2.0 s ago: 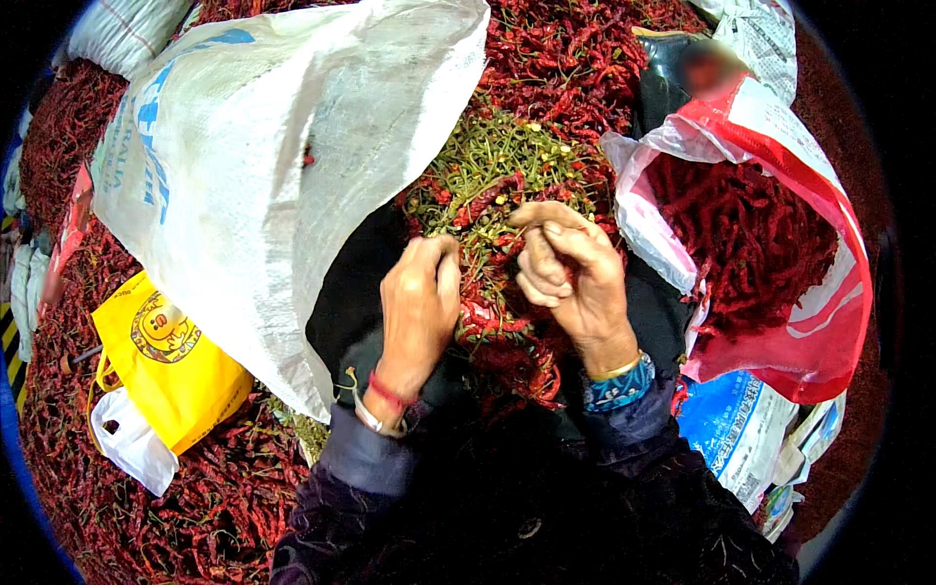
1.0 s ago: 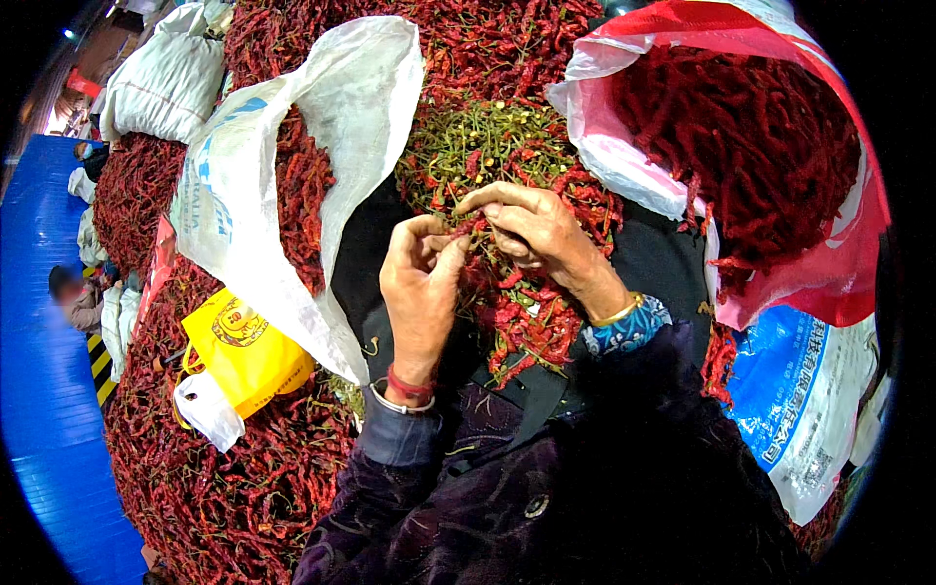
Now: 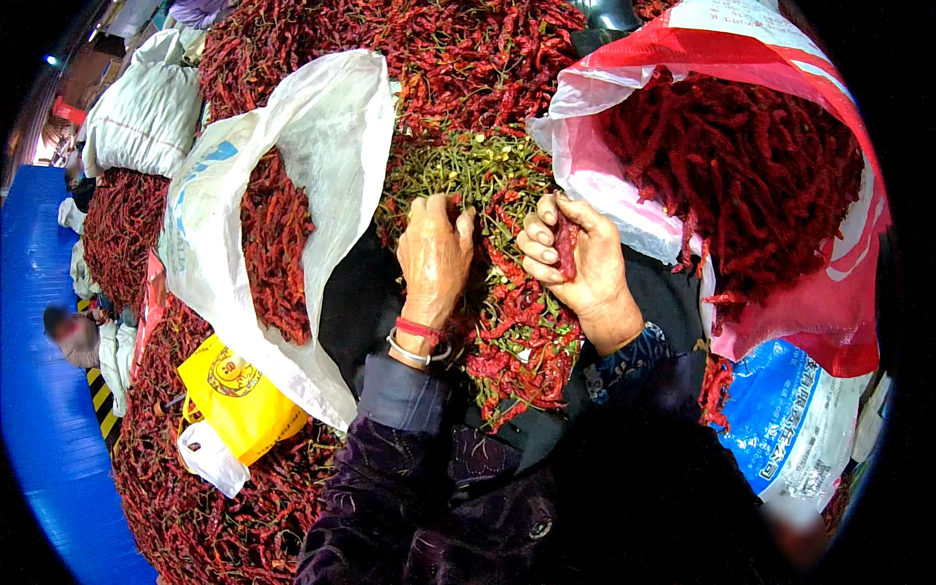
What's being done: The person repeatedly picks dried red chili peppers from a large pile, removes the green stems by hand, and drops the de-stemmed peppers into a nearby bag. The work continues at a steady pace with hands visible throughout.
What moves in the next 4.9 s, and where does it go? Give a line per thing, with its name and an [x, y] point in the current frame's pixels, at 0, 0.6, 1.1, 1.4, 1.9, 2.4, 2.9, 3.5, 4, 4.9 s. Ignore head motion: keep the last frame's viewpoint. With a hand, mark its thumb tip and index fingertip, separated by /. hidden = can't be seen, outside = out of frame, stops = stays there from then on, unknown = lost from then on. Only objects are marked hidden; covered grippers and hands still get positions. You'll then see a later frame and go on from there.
dark red dried chili: [565, 246] [554, 272] hidden hidden hidden [544, 312] [542, 315] [548, 310] [565, 326] [553, 309]
small dried red chili: [455, 202] [454, 244] [453, 285] [454, 325] [449, 334] hidden hidden hidden hidden hidden
bright red dried chili: hidden hidden hidden hidden hidden [417, 246] [430, 254] [440, 287] [448, 303] [457, 345]
left hand: [459, 214]/[445, 204] [453, 209]/[444, 201] [445, 279]/[447, 274] [449, 325]/[446, 323] [426, 314]/[433, 331] [420, 251]/[406, 243] [428, 263]/[419, 259] [421, 294]/[421, 287] [438, 314]/[440, 285] [447, 345]/[458, 312]
right hand: [566, 196]/[557, 219] [528, 223]/[502, 221] [466, 291]/[457, 281] [464, 339]/[458, 324] [461, 343]/[467, 337] [518, 267]/[497, 268] [520, 273]/[508, 275] [514, 248]/[484, 260] [515, 267]/[488, 272] [519, 242]/[512, 250]

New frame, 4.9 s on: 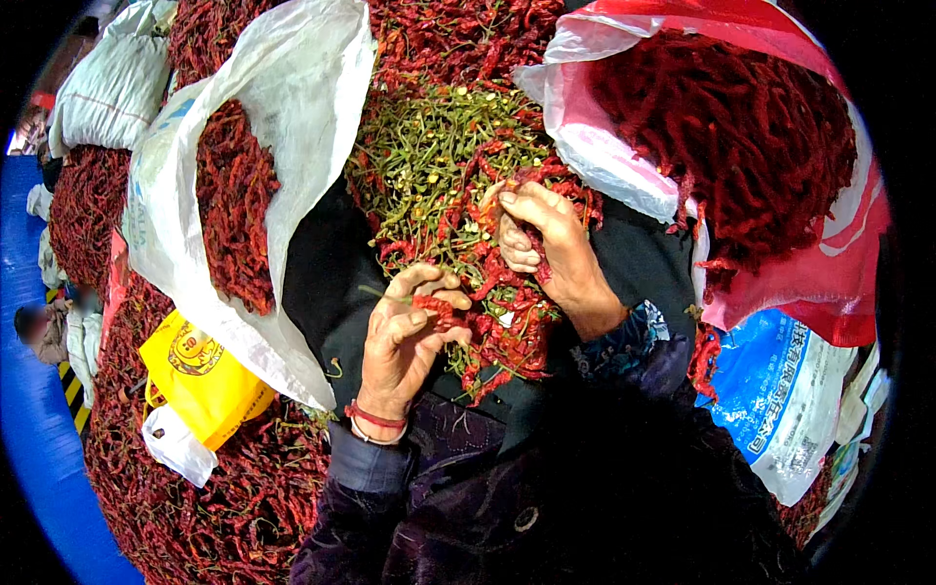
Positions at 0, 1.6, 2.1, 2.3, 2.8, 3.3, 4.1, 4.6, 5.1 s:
dark red dried chili: [541, 266] hidden hidden [587, 372] hidden hidden hidden hidden hidden
bright red dried chili: [434, 307] [441, 304] [524, 357] [558, 339] hidden hidden hidden hidden hidden
wrinkled red dried chili: hidden hidden hidden hidden [437, 217] [441, 253] [529, 282] [540, 294] [550, 304]
slender red dried chili: hidden hidden hidden hidden hidden hidden [434, 256] [516, 304] [533, 280]
left hand: [424, 306]/[435, 270] [436, 309]/[441, 309] [406, 357]/[420, 376] [388, 279]/[372, 259] [447, 230]/[430, 213] [455, 264]/[457, 251] [438, 283]/[445, 289] [512, 362]/[509, 359] [498, 329]/[502, 323]
right hand: [504, 192]/[496, 202] [453, 346]/[467, 332] [515, 368]/[515, 365] [562, 308]/[540, 332] [702, 212]/[666, 198] [458, 249]/[465, 262] [550, 213]/[479, 228] [505, 305]/[501, 322] [548, 243]/[529, 267]

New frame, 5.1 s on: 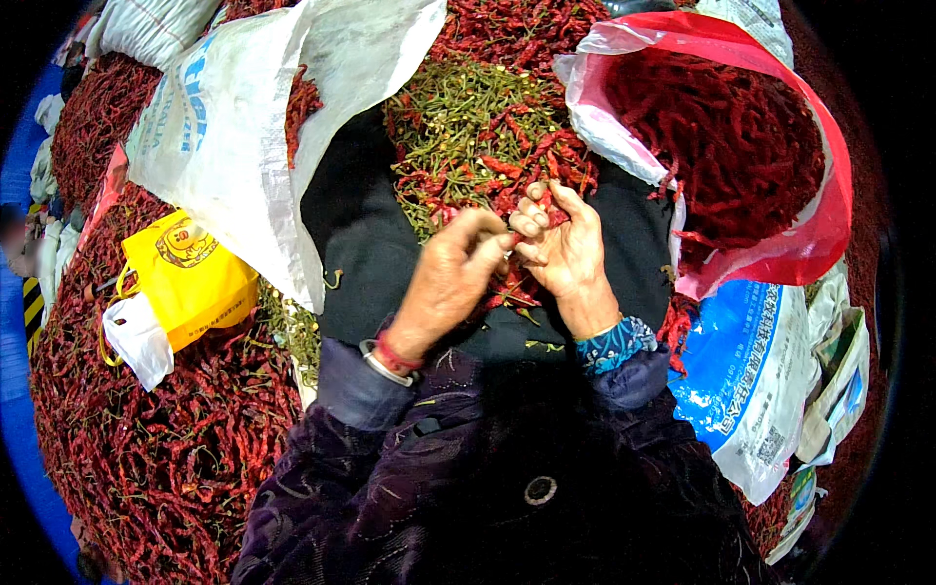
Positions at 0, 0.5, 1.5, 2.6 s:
bright red dried chili: hidden hidden [452, 207] [564, 234]
left hand: [506, 240]/[509, 238] [429, 203]/[434, 203] [439, 226]/[439, 235] [422, 221]/[439, 232]
right hand: [556, 181]/[539, 194] [547, 193]/[517, 193] [487, 222]/[478, 172] [565, 201]/[541, 208]

